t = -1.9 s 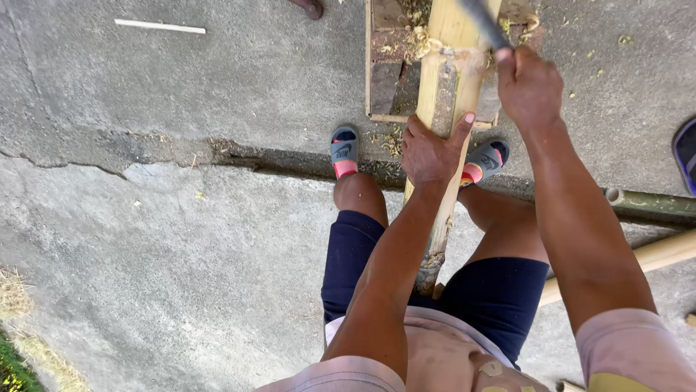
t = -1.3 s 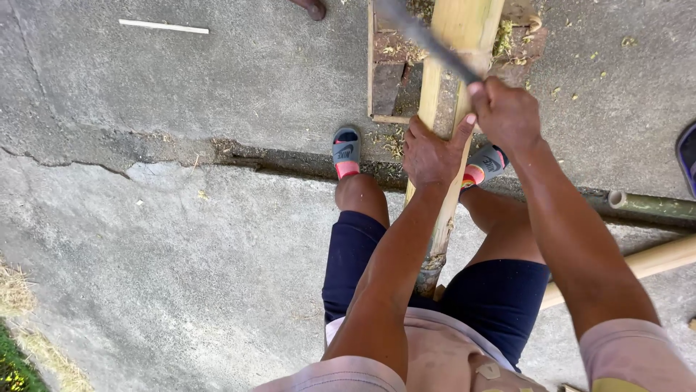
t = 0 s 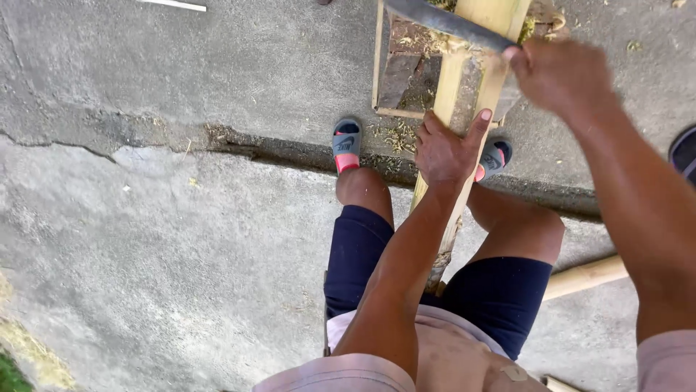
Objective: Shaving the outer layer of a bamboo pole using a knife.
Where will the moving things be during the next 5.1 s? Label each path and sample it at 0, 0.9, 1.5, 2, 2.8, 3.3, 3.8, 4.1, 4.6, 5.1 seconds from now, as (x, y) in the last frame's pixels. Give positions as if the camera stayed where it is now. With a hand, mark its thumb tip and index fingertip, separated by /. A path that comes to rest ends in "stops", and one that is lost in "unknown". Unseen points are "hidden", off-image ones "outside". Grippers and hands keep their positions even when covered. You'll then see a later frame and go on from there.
long dark-handled machete knife: (468, 29) (491, 23) (467, 40) (478, 28) (536, 1) (470, 42) (547, 17) (536, 18) (463, 46) (517, 13)
right hand: (511, 59)/(537, 80) (525, 52)/(547, 69) (505, 62)/(531, 80) (503, 63)/(522, 84) (547, 17)/(560, 43) (507, 69)/(529, 88) (556, 41)/(554, 71) (546, 40)/(548, 65) (497, 76)/(518, 90) (527, 20)/(547, 23)

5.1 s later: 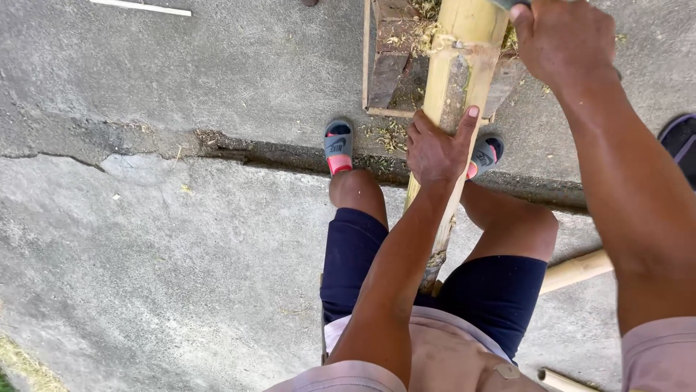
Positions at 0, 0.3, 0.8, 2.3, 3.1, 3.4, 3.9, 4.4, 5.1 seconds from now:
long dark-handled machete knife: (505, 2) outside outside (474, 97) (481, 79) (478, 84) (477, 72) (475, 72) (471, 73)
thick pale shaved bamboo pole: (459, 82) (460, 80) (462, 80) (475, 83) stops
left hand: (479, 112)/(418, 112) (481, 111)/(420, 112) (481, 113)/(420, 115) (439, 113)/(418, 82) (426, 34)/(405, 55) (431, 31)/(406, 51) (429, 26)/(399, 41) (432, 28)/(406, 43) (430, 41)/(402, 47)
right hand: (515, 9)/(535, 12) (542, 4)/(554, 3) (546, 6)/(569, 30) (514, 99)/(541, 117) (520, 97)/(539, 100) (514, 102)/(528, 101) (514, 100)/(529, 91) (510, 100)/(529, 101) (502, 99)/(520, 109)

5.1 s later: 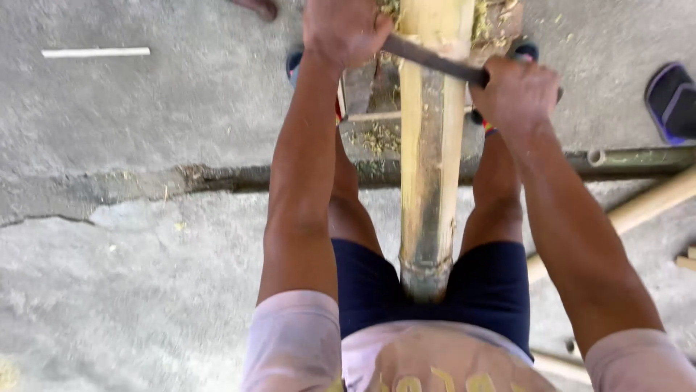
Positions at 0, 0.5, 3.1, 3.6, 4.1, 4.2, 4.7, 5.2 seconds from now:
long dark-handled machete knife: (437, 62) (430, 63) (425, 49) (425, 44) (426, 56) (427, 71) stops
left hand: (389, 37)/(363, 48) (378, 24)/(355, 48) unknown
right hand: (474, 82)/(495, 90) (469, 82)/(493, 86) (448, 87)/(466, 108) (444, 94)/(465, 113) (447, 101)/(467, 120) (449, 111)/(466, 123) (456, 102)/(474, 123) (447, 111)/(463, 123)

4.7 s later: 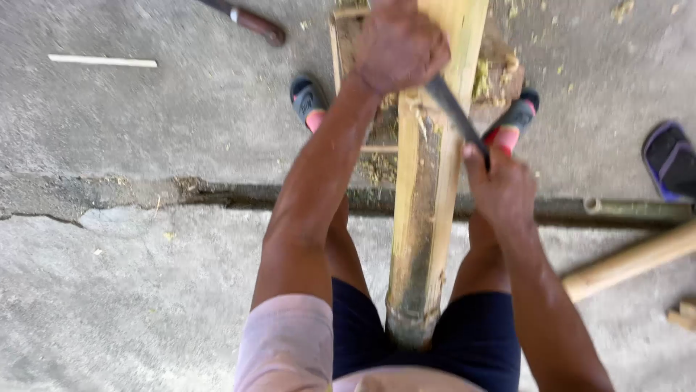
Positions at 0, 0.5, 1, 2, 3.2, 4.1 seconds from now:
long dark-handled machete knife: (448, 103) (447, 106) (448, 109) (452, 80) (448, 48) (446, 45)
thick pale shaved bamboo pole: (431, 139) (431, 139) (431, 139) (436, 117) (430, 118) (430, 117)
left hand: (447, 30)/(424, 43) (452, 29)/(427, 40) (448, 34)/(426, 49) (488, 219)/(464, 209) (490, 209)/(458, 194) (490, 209)/(457, 194)
right hand: (472, 141)/(489, 162) (464, 149)/(478, 161) (464, 150)/(475, 161) (497, 107)/(513, 128) (465, 88)/(479, 108) (460, 83)/(476, 101)

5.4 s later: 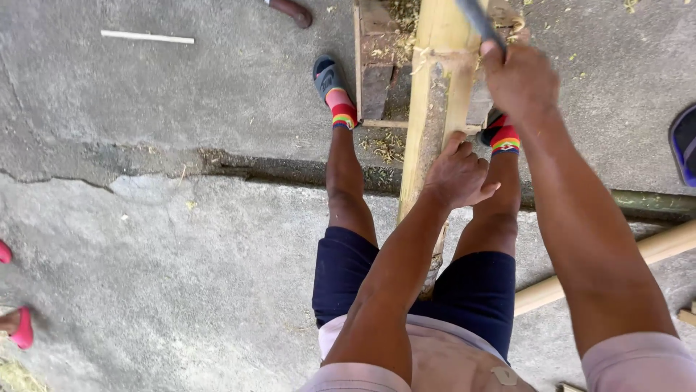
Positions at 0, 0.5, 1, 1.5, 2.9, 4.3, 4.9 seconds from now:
long dark-handled machete knife: (475, 17) (464, 30) (462, 38) (459, 46) (456, 45) (445, 87) (443, 110)
left hand: (495, 189)/(466, 175) (495, 188)/(467, 175) (497, 190)/(468, 174) (498, 183)/(499, 148) (429, 101)/(428, 105) (464, 130)/(401, 114) (468, 128)/(405, 112)
right hand: (476, 54)/(493, 82) (475, 63)/(493, 90) (470, 82)/(486, 93) (439, 103)/(482, 90) (437, 100)/(465, 93) (462, 105)/(491, 111) (461, 111)/(489, 113)

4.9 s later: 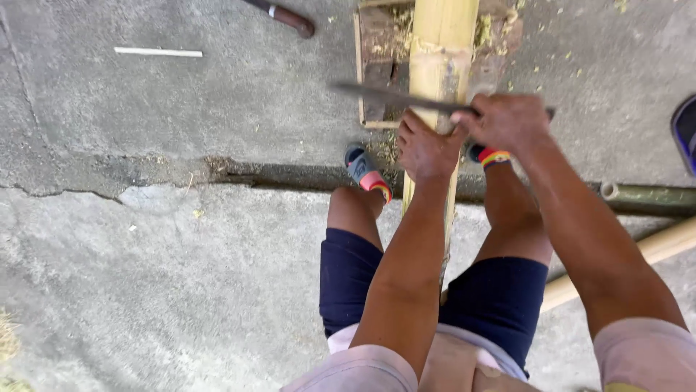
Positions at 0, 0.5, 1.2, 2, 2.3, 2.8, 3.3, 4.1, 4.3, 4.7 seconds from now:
long dark-handled machete knife: (437, 106) (438, 93) (437, 94) (432, 43) (431, 47) (485, 11) (429, 32) (438, 32) hidden hidden
right hand: (454, 104)/(483, 105) (456, 95)/(483, 103) (456, 107)/(487, 107) (473, 44)/(493, 56) (475, 45)/(497, 62) (481, 33)/(497, 43) (476, 44)/(495, 54) (479, 36)/(496, 34) (495, 30)/(503, 31) (503, 29)/(512, 27)

